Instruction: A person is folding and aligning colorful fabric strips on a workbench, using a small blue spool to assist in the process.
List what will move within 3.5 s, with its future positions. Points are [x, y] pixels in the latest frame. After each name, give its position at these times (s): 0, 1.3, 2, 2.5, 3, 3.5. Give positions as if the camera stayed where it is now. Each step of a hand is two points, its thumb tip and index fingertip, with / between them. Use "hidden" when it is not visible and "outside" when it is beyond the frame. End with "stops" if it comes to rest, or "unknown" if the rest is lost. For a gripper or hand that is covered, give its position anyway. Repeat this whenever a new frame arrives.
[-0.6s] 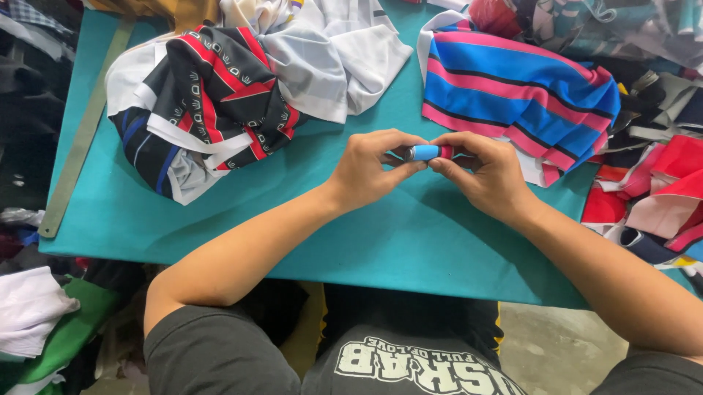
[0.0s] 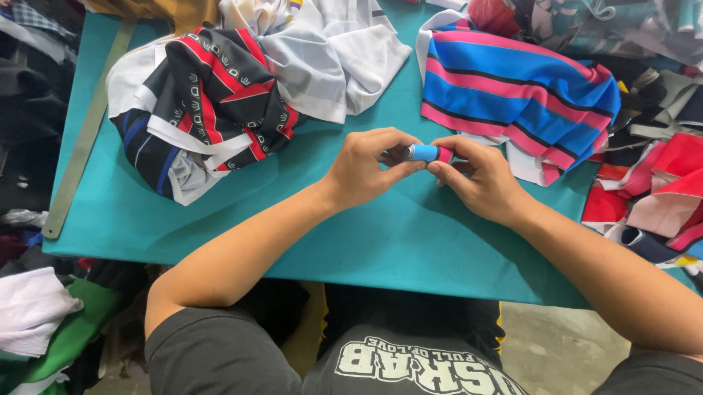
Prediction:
small blue and pink fabric roll: [429, 154] [446, 139] [415, 134] [414, 171] [432, 151] [448, 137]
left hand: [423, 161]/[422, 146] [427, 166]/[400, 177] [422, 148]/[412, 163] [419, 181]/[395, 180] [424, 159]/[434, 136] [432, 172]/[440, 151]
right hand: [430, 164]/[424, 148] [448, 150]/[452, 137] [424, 169]/[419, 147] [427, 172]/[423, 156] [442, 154]/[445, 147] [446, 150]/[456, 137]

